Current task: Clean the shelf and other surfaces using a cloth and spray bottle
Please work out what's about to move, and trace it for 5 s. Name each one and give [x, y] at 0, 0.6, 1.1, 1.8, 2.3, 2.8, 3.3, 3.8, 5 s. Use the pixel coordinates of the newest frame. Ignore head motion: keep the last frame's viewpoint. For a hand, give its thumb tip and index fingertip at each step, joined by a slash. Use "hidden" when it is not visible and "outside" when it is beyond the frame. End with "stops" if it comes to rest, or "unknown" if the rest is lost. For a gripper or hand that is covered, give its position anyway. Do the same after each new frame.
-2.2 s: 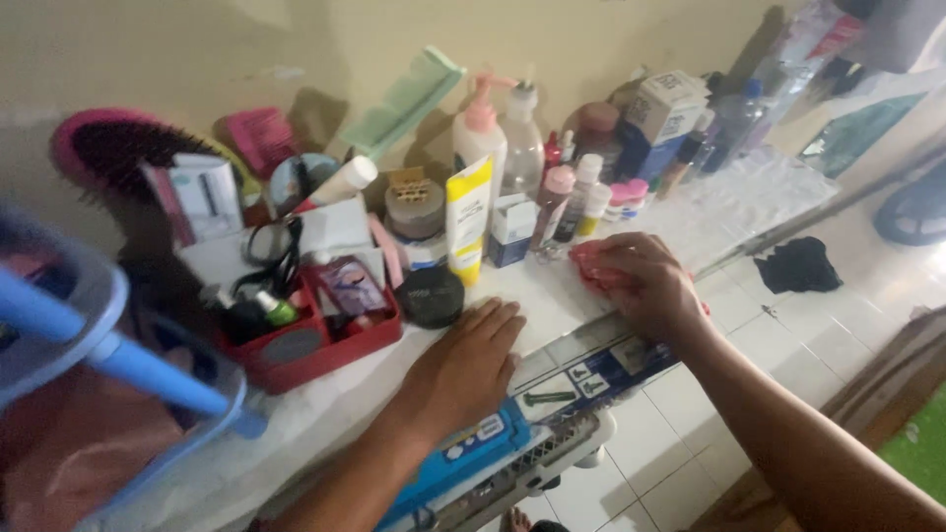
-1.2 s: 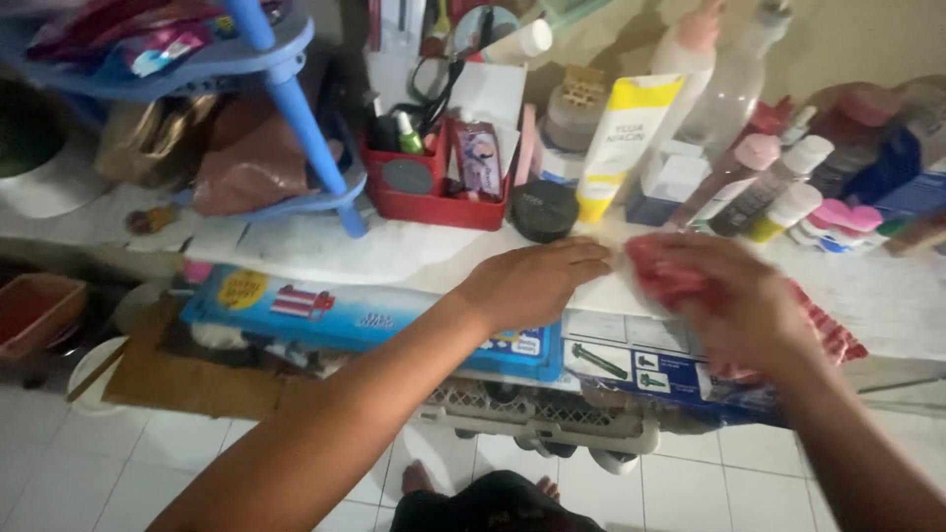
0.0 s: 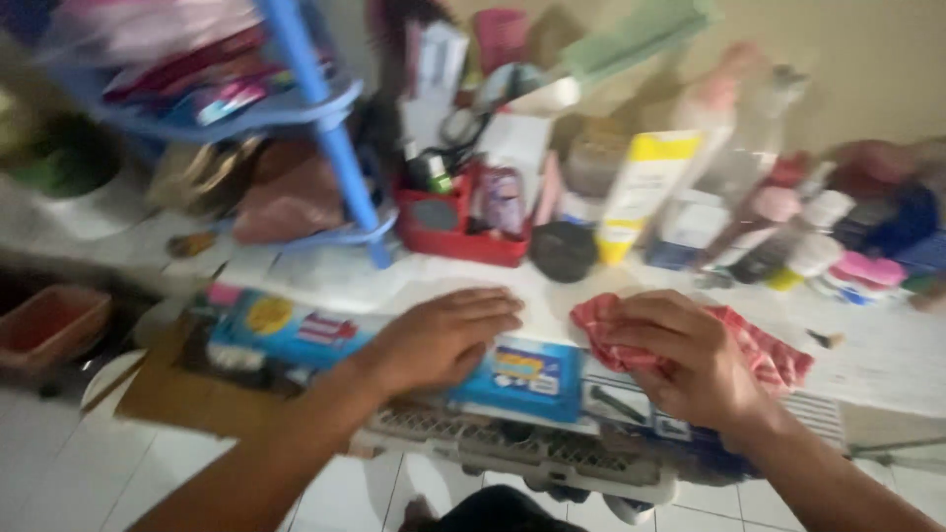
red checked cloth: [687, 340] [516, 328] [680, 380] [669, 374] [745, 384] [506, 341] [679, 398] [577, 378] [753, 438]
left hand: [490, 340]/[519, 320] [384, 313]/[418, 300] [381, 316]/[418, 297] [375, 324]/[413, 303] [377, 323]/[411, 299] [377, 318]/[410, 301] [381, 317]/[414, 297] [374, 312]/[411, 298] [372, 319]/[406, 303]
right hand: [618, 362]/[597, 338] [443, 374]/[415, 371] [640, 407]/[615, 397] [587, 418]/[573, 404] [737, 408]/[700, 375] [424, 390]/[380, 364] [608, 433]/[581, 415] [552, 383]/[517, 373] [742, 431]/[711, 400]

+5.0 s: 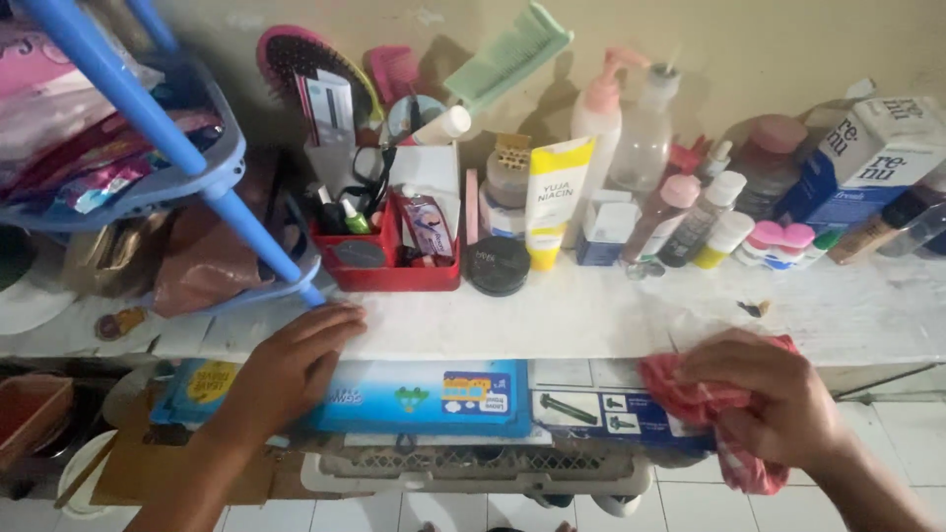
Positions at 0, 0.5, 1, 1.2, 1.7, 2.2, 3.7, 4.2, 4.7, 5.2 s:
red checked cloth: [717, 402] [585, 352] [670, 377] [628, 374] [618, 399] [552, 400] [608, 415] [593, 432] [575, 409] hidden
left hand: [333, 349]/[365, 326] [331, 343]/[362, 324] [329, 349]/[368, 324] [333, 345]/[367, 321] [333, 346]/[369, 327] [338, 349]/[366, 328] [448, 351]/[459, 326] [399, 377]/[411, 352] [213, 452]/[233, 418] outside
right hand: [706, 397]/[674, 372] [511, 355]/[487, 354] [667, 387]/[606, 351] [552, 408]/[508, 388] [597, 396]/[554, 364] [538, 413]/[490, 395] [572, 406]/[558, 358] [557, 383]/[540, 339] [400, 404]/[378, 378] [155, 479]/[126, 461]

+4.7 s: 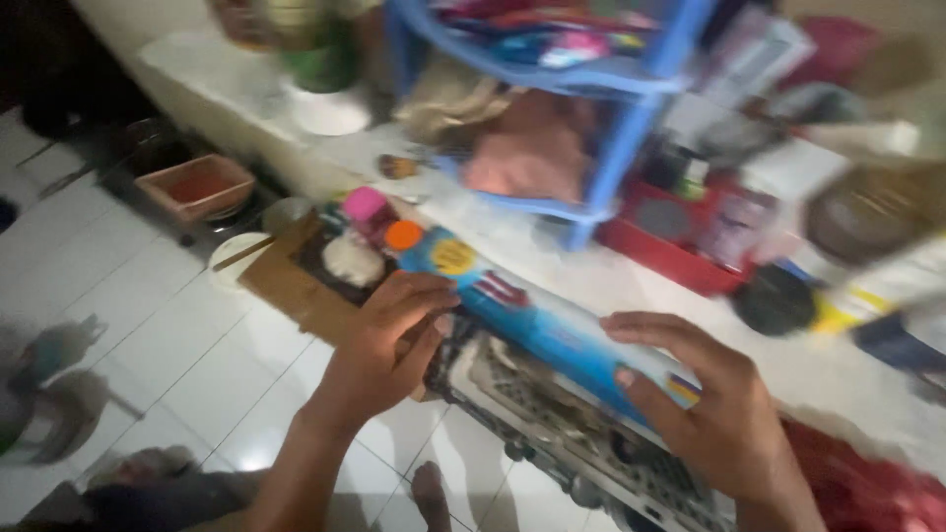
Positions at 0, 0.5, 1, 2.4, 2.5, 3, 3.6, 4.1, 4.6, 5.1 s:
left hand: [440, 324]/[458, 305] [219, 318]/[244, 302] [18, 325]/[47, 302] outside outside outside outside outside outside outside
right hand: [622, 373]/[609, 339] [387, 320]/[371, 294] [207, 278]/[186, 256] [102, 193]/[83, 151] [99, 192]/[77, 151] [1, 202]/outside outside outside outside outside

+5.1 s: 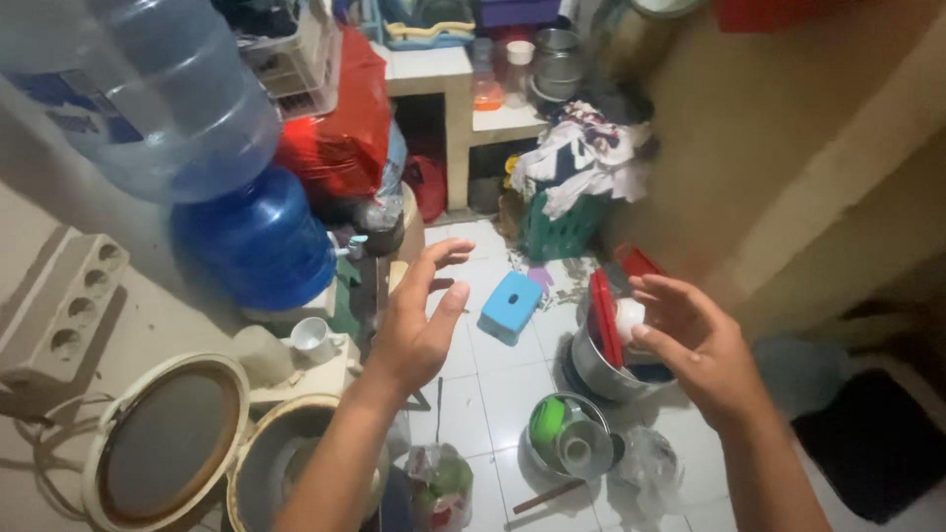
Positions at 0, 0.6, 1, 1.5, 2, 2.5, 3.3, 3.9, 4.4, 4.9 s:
left hand: [462, 287]/[467, 248] [435, 248]/[433, 202] [442, 193]/[438, 156] [423, 136]/[418, 109] [377, 52]/[369, 27] [354, 35]/[345, 16] [345, 40]/[342, 22] [337, 66]/[333, 58] [299, 86]/[294, 81] [93, 116]/[5, 88]
right hand: [633, 337]/[642, 285] [603, 286]/[608, 233] [590, 210]/[592, 171] [546, 153]/[545, 119] [495, 82]/[492, 51] [461, 50]/[457, 27] [446, 65]/[445, 48] [424, 78]/[421, 67] [367, 73]/[353, 60] [333, 112]/[315, 107]

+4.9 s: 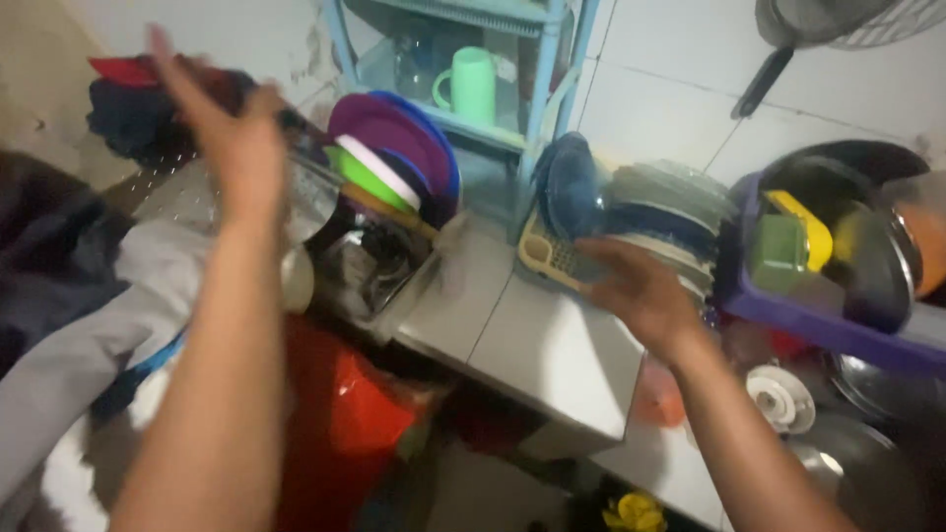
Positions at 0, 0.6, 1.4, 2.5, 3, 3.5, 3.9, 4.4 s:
black and red cloth: [155, 106] [202, 106] [549, 291] [511, 337] [572, 372] [575, 360] [568, 339] [563, 293]
spray bottle: [452, 260] [452, 260] [452, 260] [452, 260] [452, 260] [515, 222] [496, 244] [433, 331]
left hand: [278, 97]/[159, 38] [177, 70]/[139, 61] [535, 261]/[528, 232] [517, 278]/[521, 248] [496, 252]/[510, 229] [497, 233]/[500, 221] [490, 237]/[488, 223] [470, 239]/[464, 225]
right hand: [587, 288]/[583, 249] [565, 272]/[558, 233] [532, 307]/[553, 255] [496, 340]/[503, 314] [579, 405]/[567, 370] [582, 386]/[577, 359] [581, 353]/[579, 337] [581, 295]/[579, 291]

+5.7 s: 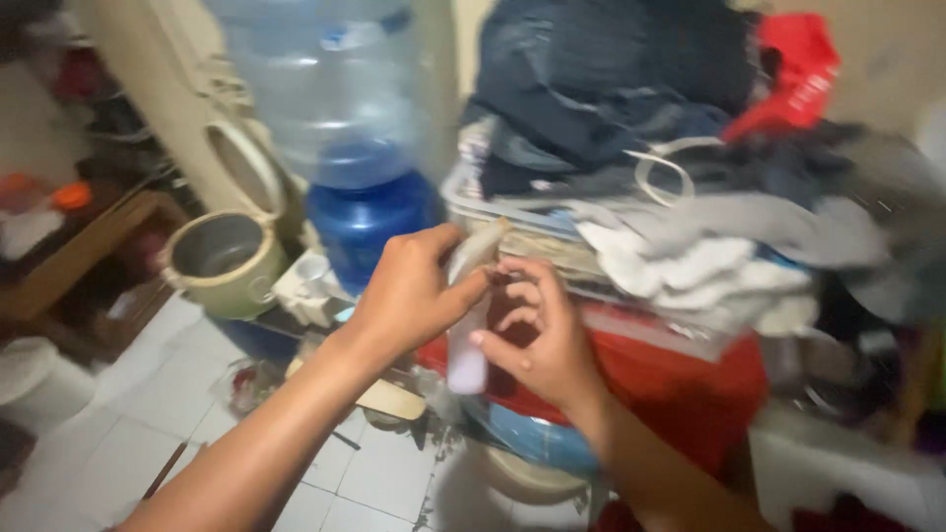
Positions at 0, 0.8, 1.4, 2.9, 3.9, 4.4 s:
spray bottle: [470, 313] [343, 342] [240, 367] [121, 273] [132, 176] [151, 125]
left hand: [489, 276]/[472, 261] [252, 327]/[238, 302] outside outside outside outside
right hand: [474, 342]/[509, 263] [322, 335]/[317, 290] [221, 356]/[202, 319] [117, 262]/[91, 236] [123, 167]/[124, 126] [147, 111]/[144, 71]

